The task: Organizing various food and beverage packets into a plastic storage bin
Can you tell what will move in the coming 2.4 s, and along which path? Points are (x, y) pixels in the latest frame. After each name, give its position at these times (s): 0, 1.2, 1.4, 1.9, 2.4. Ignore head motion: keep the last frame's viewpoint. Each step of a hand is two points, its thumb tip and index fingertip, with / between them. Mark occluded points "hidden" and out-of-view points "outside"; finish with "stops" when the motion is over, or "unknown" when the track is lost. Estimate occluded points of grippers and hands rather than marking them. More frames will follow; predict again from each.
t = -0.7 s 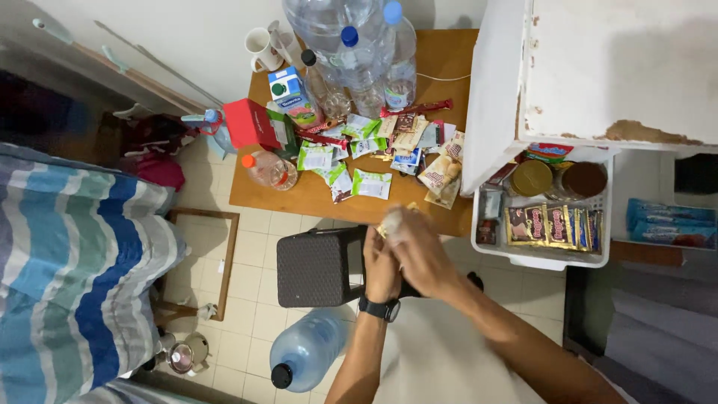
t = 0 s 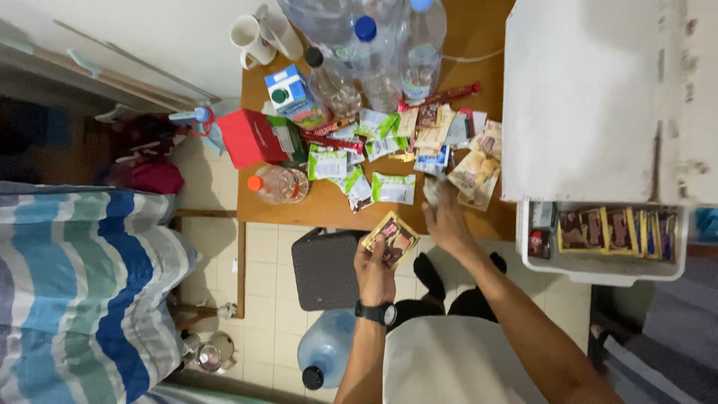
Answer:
gold and brown drink sachet: (392, 238) (631, 231) (599, 221) hidden hidden
left hand: (381, 236)/(380, 238) (624, 262)/(618, 239) (595, 244)/(590, 226) (607, 249)/(606, 233) (433, 240)/(434, 228)
right hand: (417, 202)/(432, 184) (634, 245)/(639, 247) (607, 236)/(611, 235) (610, 237)/(619, 228) (474, 255)/(468, 248)

